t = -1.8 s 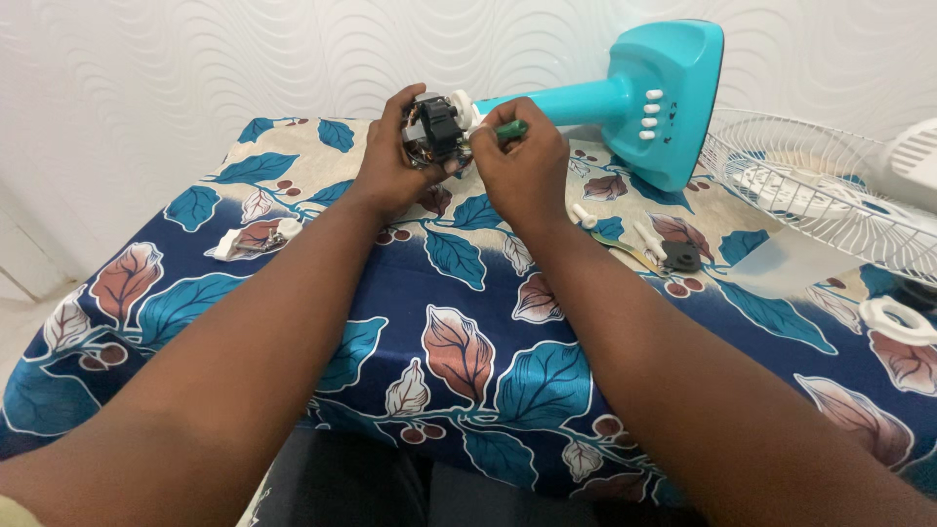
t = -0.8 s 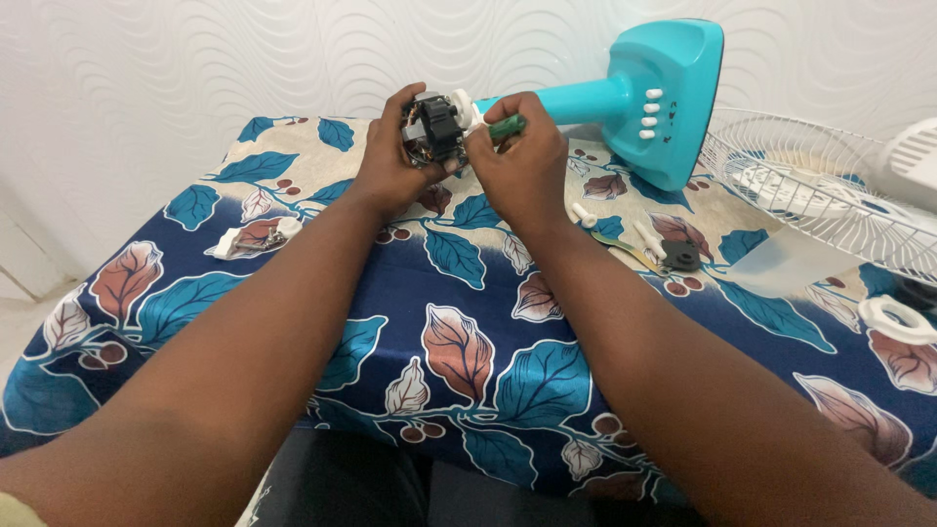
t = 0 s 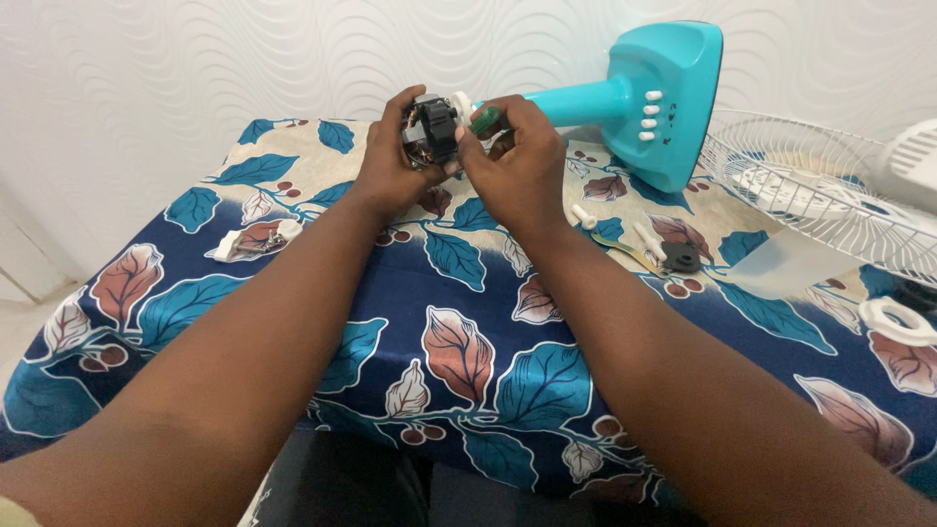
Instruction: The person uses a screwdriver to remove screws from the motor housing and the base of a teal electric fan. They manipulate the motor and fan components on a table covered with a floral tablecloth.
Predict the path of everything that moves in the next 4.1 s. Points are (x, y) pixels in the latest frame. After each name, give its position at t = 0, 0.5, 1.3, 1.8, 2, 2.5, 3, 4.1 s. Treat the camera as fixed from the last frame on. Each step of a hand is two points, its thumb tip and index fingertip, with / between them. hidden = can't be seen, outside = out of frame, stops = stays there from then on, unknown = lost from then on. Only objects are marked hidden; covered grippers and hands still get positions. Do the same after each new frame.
green-handled screwdriver: (483, 122) (492, 126) (498, 145) (490, 147) (490, 146) (494, 143) (522, 130) (487, 148)
right hand: (461, 130)/(479, 124) (473, 136)/(484, 121) (471, 144)/(479, 140) (464, 145)/(485, 128) (461, 149)/(478, 139) (467, 147)/(473, 140) (501, 118)/(485, 135) (465, 159)/(472, 149)

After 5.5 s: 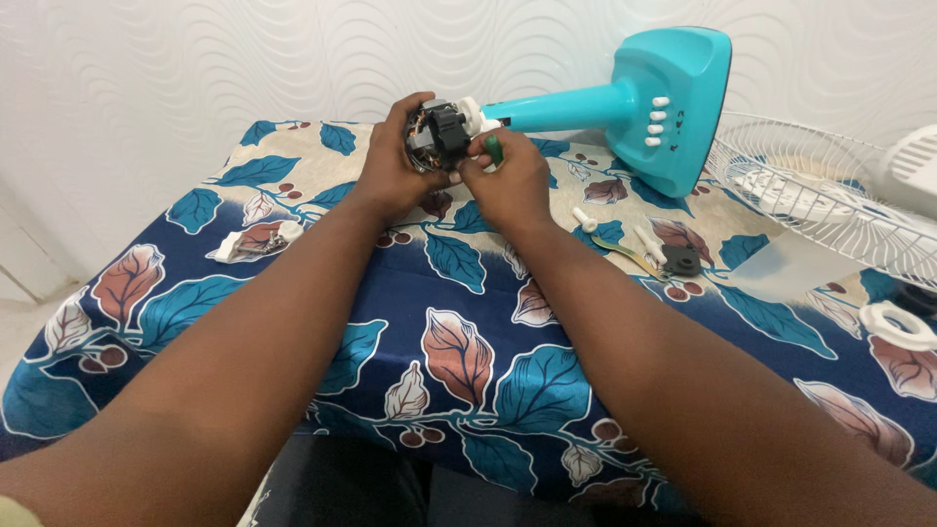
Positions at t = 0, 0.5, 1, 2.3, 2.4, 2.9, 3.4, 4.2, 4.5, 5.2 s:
green-handled screwdriver: (493, 149) (493, 149) (495, 150) (495, 151) (493, 150) (514, 140) (519, 126) (503, 135) (508, 134) (503, 150)
right hand: (464, 163)/(475, 151) (470, 158)/(474, 149) (462, 167)/(476, 155) (473, 160)/(476, 149) (473, 162)/(475, 153) (515, 94)/(499, 134) (503, 95)/(507, 125) (480, 139)/(490, 134) (480, 116)/(489, 131) (477, 144)/(483, 146)

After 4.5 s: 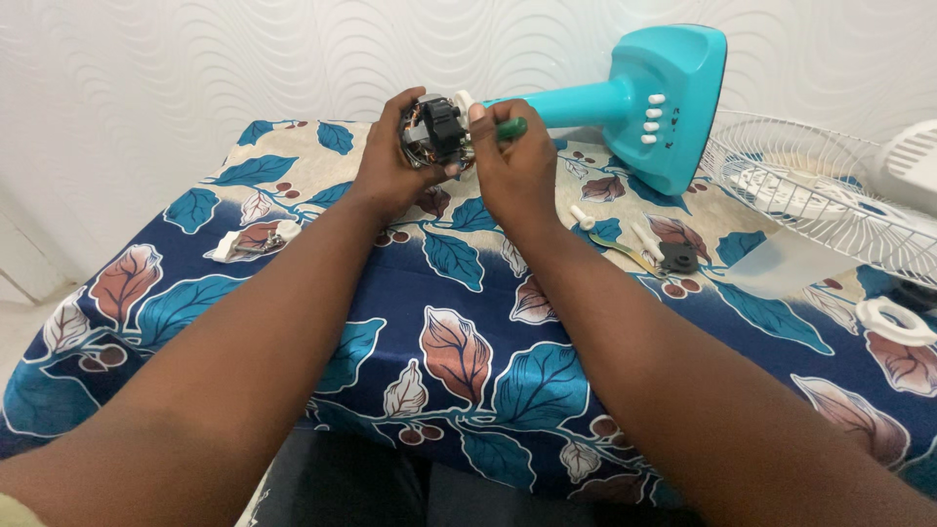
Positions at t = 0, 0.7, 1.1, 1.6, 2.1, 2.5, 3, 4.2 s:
green-handled screwdriver: (504, 132) (499, 148) (506, 143) (504, 145) (501, 140) (505, 138) (492, 149) (521, 145)
left hand: (457, 173)/(423, 87) (454, 175)/(423, 93) (460, 175)/(424, 89) (460, 172)/(427, 84) (458, 175)/(426, 91) (460, 175)/(427, 88) (463, 173)/(430, 86) (444, 193)/(435, 105)
right hand: (476, 114)/(485, 129) (473, 142)/(479, 145) (479, 132)/(497, 123) (481, 130)/(491, 123) (473, 143)/(481, 139) (486, 129)/(480, 128) (462, 156)/(469, 148) (506, 150)/(508, 152)

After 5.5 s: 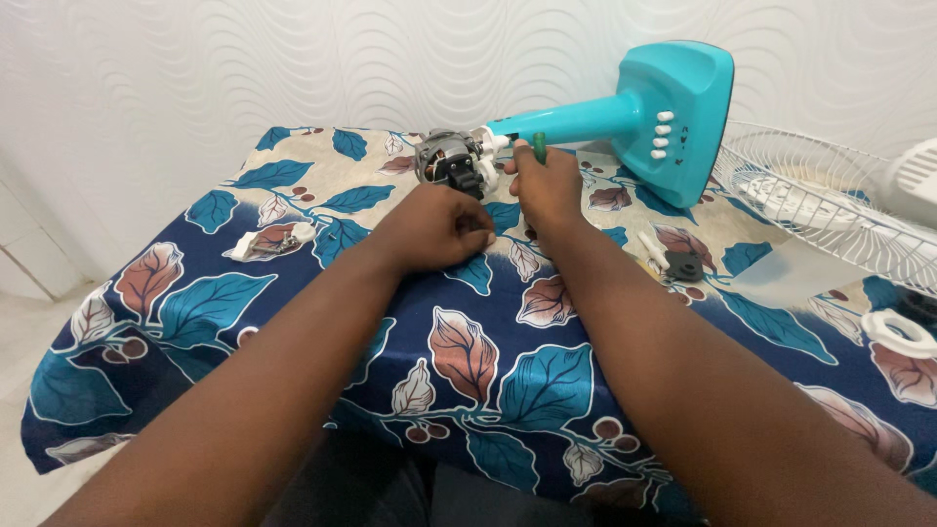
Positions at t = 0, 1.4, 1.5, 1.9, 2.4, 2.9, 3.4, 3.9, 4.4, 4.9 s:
teal fan stand with base: (640, 120) (640, 120) (640, 120) (640, 120) (639, 120) (643, 118) (632, 114) (621, 111) (612, 110) (605, 107)
fan motor: (451, 162) (451, 162) (451, 162) (451, 162) (462, 160) (464, 160) (444, 150) (429, 146) (416, 147) (408, 142)
green-handled screwdriver: (539, 148) (535, 151) (535, 152) (537, 151) (541, 149) (622, 141) (682, 155) (682, 151) (680, 148) (672, 141)
left hand: (487, 242)/(487, 233) (308, 240)/(297, 231) (311, 242)/(301, 234) (381, 211)/(359, 210) (495, 202)/(436, 119) (485, 207)/(444, 122) (462, 192)/(426, 117) (444, 185)/(425, 112) (434, 186)/(417, 116) (428, 181)/(412, 113)
right hand: (519, 144)/(509, 171) (514, 144)/(504, 174) (514, 143)/(503, 174) (516, 144)/(505, 174) (521, 141)/(510, 171) (601, 130)/(632, 130) (632, 148)/(691, 154) (630, 155)/(690, 151) (632, 156)/(694, 153) (637, 142)/(676, 135)

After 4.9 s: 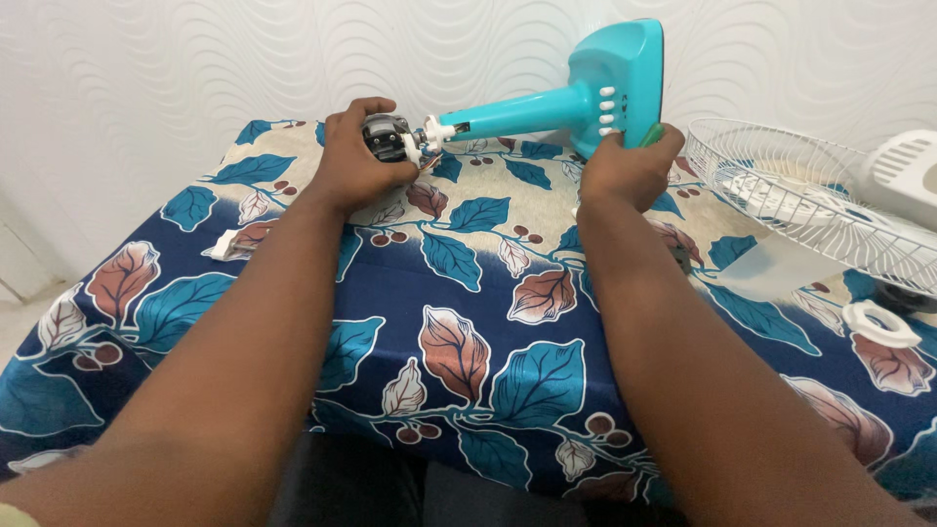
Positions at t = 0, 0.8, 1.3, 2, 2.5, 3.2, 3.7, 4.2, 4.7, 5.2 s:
teal fan stand with base: (586, 101) (571, 96) (544, 94) (535, 94) (511, 83) (492, 98) (478, 117) (483, 118) (470, 135) (473, 133)
fan motor: (387, 138) (365, 126) (341, 119) (329, 117) (321, 117) (314, 119) (311, 117) (293, 133) stops
green-handled screwdriver: (651, 136) (630, 123) (590, 119) (573, 120) (533, 128) (502, 145) (475, 169) (502, 158) (520, 195) (511, 243)
left hand: (408, 177)/(390, 108) (386, 148)/(362, 102) (355, 143)/(316, 95) (354, 127)/(299, 121) (336, 130)/(303, 135) (319, 135)/(283, 143) (322, 118)/(277, 93) (462, 142)/(468, 147) (457, 183)/(452, 161) (464, 193)/(452, 164)
right hand: (618, 136)/(655, 129) (591, 120)/(628, 115) (551, 115)/(587, 115) (535, 116)/(567, 120) (499, 117)/(532, 112) (460, 132)/(500, 133) (437, 154)/(466, 173) (477, 134)/(488, 169) (521, 145)/(515, 185) (517, 239)/(531, 239)

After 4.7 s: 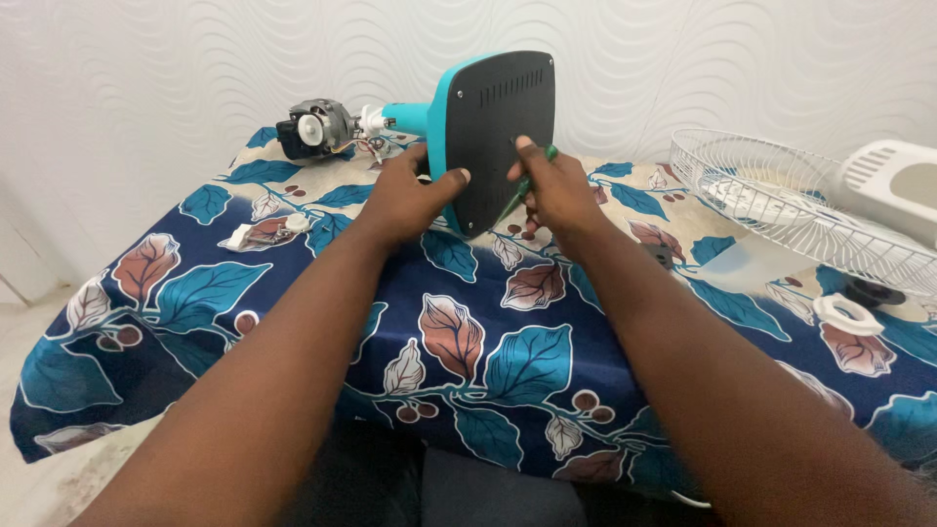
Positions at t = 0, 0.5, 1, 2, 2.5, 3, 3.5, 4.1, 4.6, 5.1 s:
green-handled screwdriver: (523, 189) (513, 232) (513, 232) (515, 229) (509, 230) (494, 224) (521, 230) (494, 224) (506, 227) (494, 215)
left hand: (464, 175)/(460, 156) (471, 185)/(460, 160) (472, 187)/(466, 177) (472, 185)/(470, 196) stops
right hand: (524, 142)/(518, 180) (520, 228)/(532, 230) (529, 234)/(528, 230) (526, 223)/(521, 226) (516, 227)/(517, 233) (499, 225)/(519, 236) (500, 230)/(510, 223) (499, 224)/(500, 220) (499, 235)/(508, 216) (485, 230)/(495, 226)

